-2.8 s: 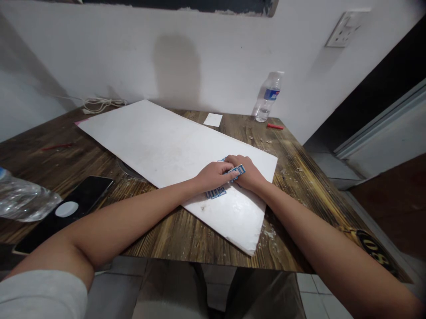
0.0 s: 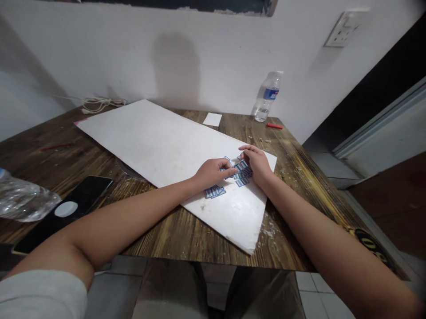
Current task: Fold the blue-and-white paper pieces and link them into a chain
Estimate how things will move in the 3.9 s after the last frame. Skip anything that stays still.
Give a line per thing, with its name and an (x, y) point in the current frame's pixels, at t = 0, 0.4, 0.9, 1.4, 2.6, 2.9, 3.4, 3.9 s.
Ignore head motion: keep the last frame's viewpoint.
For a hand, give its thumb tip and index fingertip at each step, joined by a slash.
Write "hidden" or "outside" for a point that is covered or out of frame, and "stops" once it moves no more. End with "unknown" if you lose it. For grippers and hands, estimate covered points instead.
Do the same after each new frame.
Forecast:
blue-and-white paper piece: (229, 164) (238, 160) (233, 156) (233, 156) (238, 180) stops
small pile of blue-and-white paper pieces: (242, 173) (243, 175) (243, 175) (247, 184) stops
left hand: (237, 170)/(229, 175) (234, 165)/(229, 172) (231, 160)/(227, 167) (231, 160)/(227, 168) (229, 164)/(232, 164) (229, 168)/(233, 165) (230, 166)/(233, 165) (231, 163)/(230, 159)
right hand: (243, 152)/(240, 149) (244, 151)/(241, 148) (252, 144)/(246, 147) (245, 142)/(240, 151) (240, 145)/(240, 153) (240, 145)/(239, 154) (235, 150)/(235, 161) (228, 162)/(233, 163)

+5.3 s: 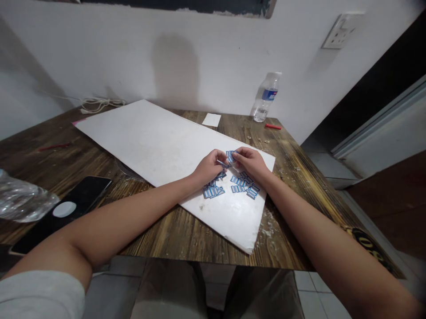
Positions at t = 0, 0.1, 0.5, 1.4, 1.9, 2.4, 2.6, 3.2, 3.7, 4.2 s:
left hand: (222, 170)/(225, 159) (224, 167)/(226, 159) (226, 164)/(229, 162) (224, 160)/(223, 156) (226, 161)/(225, 155) (228, 164)/(227, 162) (228, 162)/(224, 165) (228, 161)/(225, 164) (224, 158)/(223, 160) (224, 158)/(223, 161)
right hand: (231, 154)/(233, 157) (230, 154)/(234, 157) (230, 154)/(233, 157) (229, 156)/(233, 160) (229, 159)/(231, 163) (228, 159)/(231, 162) (228, 159)/(231, 162) (235, 150)/(239, 161) (224, 164)/(234, 172) (224, 164)/(233, 171)

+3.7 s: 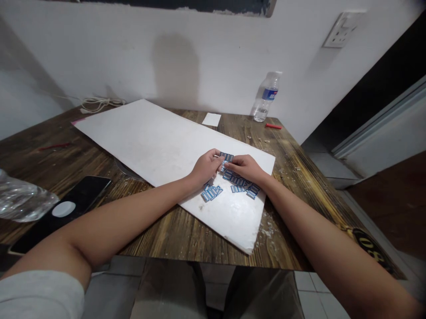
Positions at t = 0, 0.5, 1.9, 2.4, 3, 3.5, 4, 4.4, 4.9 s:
left hand: (223, 158)/(223, 160) (224, 158)/(223, 161) (225, 159)/(224, 162) (226, 160)/(225, 164) (228, 162)/(225, 165) stops

